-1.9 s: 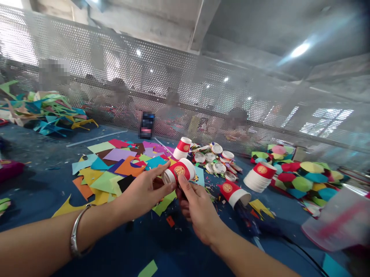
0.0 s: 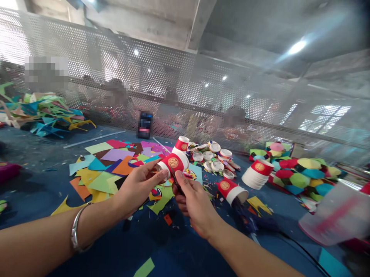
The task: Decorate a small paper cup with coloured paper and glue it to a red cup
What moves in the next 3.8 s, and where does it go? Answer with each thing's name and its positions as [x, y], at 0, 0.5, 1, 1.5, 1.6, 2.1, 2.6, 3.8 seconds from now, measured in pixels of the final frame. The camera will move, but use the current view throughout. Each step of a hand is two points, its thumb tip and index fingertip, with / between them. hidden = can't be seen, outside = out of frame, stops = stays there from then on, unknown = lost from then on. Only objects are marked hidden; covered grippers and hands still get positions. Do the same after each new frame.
red and white paper cup: [173, 163] [175, 169] [175, 168] [177, 166] stops
left hand: [171, 171]/[171, 173] [172, 179]/[173, 173] [170, 179]/[168, 160] [169, 173]/[167, 157] [168, 170]/[168, 158] unknown

